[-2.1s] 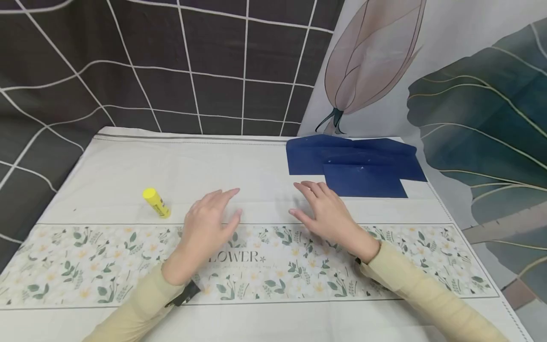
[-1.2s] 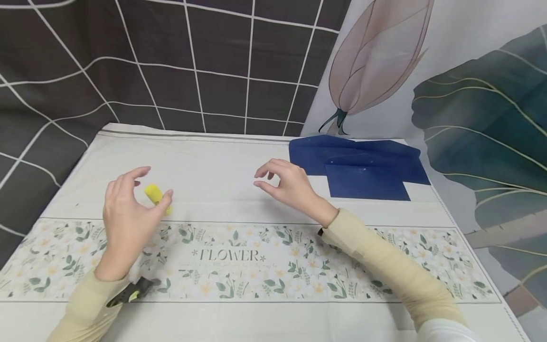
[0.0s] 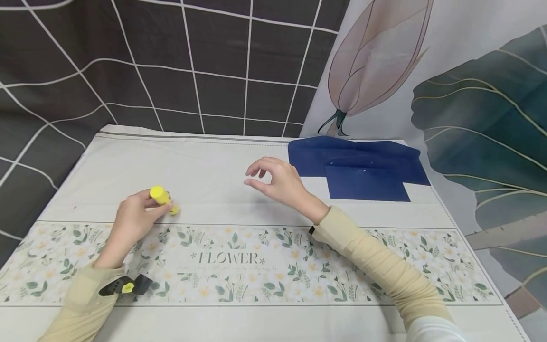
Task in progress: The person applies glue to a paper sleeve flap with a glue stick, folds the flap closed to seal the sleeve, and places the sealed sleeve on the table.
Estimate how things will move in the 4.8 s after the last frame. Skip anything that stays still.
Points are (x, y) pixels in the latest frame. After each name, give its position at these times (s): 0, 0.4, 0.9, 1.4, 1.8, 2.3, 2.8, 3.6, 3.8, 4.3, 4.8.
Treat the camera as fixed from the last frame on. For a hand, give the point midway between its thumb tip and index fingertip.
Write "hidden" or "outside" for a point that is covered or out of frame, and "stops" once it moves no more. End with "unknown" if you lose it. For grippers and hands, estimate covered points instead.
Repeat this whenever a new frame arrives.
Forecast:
yellow glue stick: (168, 203) (193, 202) (219, 206) (218, 210) (220, 213) (218, 216) (216, 214) (200, 205) stops
yellow glue stick cap: (158, 194) (193, 191) (231, 195) (239, 200) (241, 203) (238, 206) (243, 201) (225, 193) (220, 197) (214, 212) (207, 227)
left hand: (171, 203) (198, 204) (223, 207) (229, 211) (232, 215) (231, 218) (222, 218) (206, 203) stops
right hand: (249, 178) (243, 180) (233, 194) (238, 203) (240, 206) (239, 209) (243, 203) (224, 193) (218, 198) (211, 215) (202, 226)

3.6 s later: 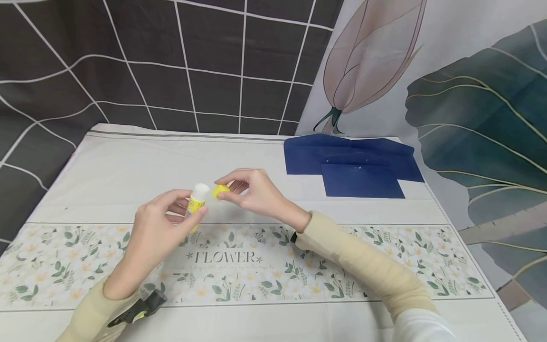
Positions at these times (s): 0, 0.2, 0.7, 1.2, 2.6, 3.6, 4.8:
yellow glue stick: (196, 204) (195, 203) (195, 202) (196, 203) (218, 197) (259, 196) (320, 208)
yellow glue stick cap: (220, 192) (215, 196) (209, 211) (203, 227) stops
left hand: (202, 203) (201, 201) (202, 200) (202, 201) (222, 194) (264, 197) (305, 164)
right hand: (219, 192) (214, 198) (207, 215) (197, 226) (223, 217) (265, 205) (328, 215)

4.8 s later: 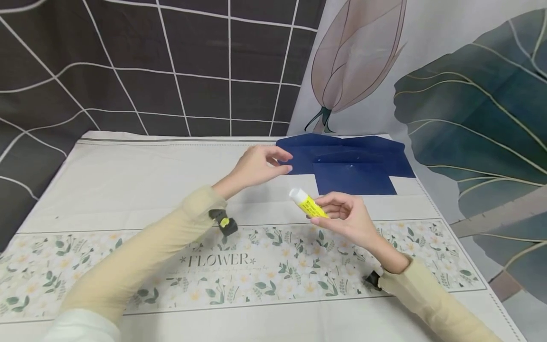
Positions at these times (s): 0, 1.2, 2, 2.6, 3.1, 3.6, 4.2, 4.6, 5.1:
yellow glue stick: (309, 206) (322, 215) (317, 214) (319, 213) (319, 215) (319, 218) (315, 224) (314, 227) (313, 221)
blue paper sleeve: (353, 176) (353, 176) (353, 172) (337, 172) (306, 184) (285, 203) (279, 222) (279, 226) (278, 228)
left hand: (294, 163) (320, 155) (321, 156) (307, 149) (268, 161) (243, 180) (238, 200) (239, 204) (247, 200)
right hand: (317, 214) (331, 222) (325, 221) (327, 220) (328, 222) (328, 225) (324, 231) (322, 233) (320, 226)

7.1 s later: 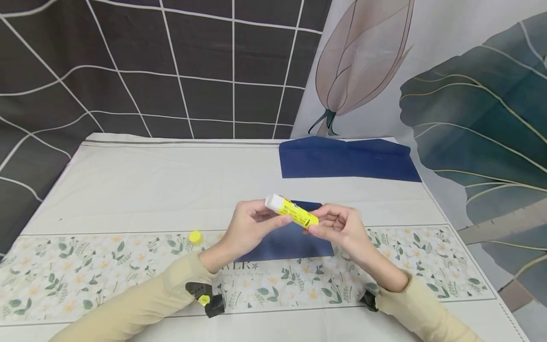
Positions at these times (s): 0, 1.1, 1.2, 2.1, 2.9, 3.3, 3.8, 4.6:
yellow glue stick: (292, 211) (293, 212) (294, 213) (289, 214) (287, 217) (290, 219) (305, 200) (293, 206)
left hand: (293, 216) (293, 216) (293, 217) (291, 218) (292, 222) (291, 222) (271, 251) (268, 269)
right hand: (313, 225) (313, 221) (312, 221) (312, 230) (307, 222) (306, 224) (315, 200) (295, 204)

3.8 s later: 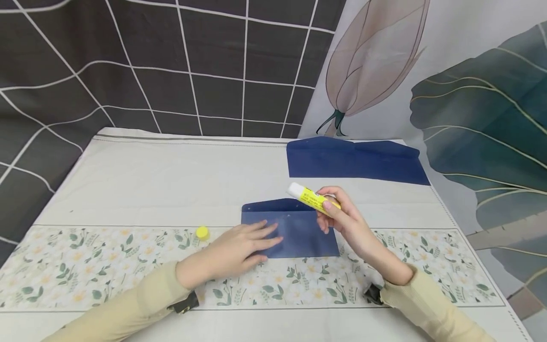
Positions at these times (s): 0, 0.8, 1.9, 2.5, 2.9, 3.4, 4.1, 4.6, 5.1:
yellow glue stick: (314, 199) (300, 205) (293, 206) (297, 207) (300, 207) (253, 208) (317, 208) (304, 208) (256, 207)
left hand: (278, 249) (274, 267) unknown
right hand: (324, 200) (302, 203) (293, 204) (297, 206) (301, 206) (251, 208) (318, 207) (305, 206) (255, 207)

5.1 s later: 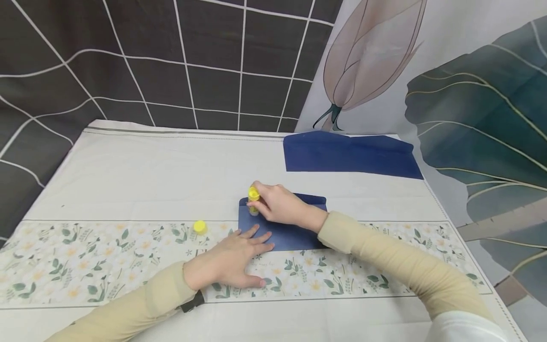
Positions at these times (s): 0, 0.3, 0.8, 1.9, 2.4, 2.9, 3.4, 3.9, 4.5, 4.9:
yellow glue stick: (254, 201) (242, 202) (264, 204) (298, 201) (330, 201) (292, 201) (245, 201) (275, 202) (331, 197) (336, 181)
right hand: (253, 201) (240, 203) (263, 204) (300, 200) (331, 199) (293, 200) (245, 202) (275, 201) (334, 195) (343, 185)

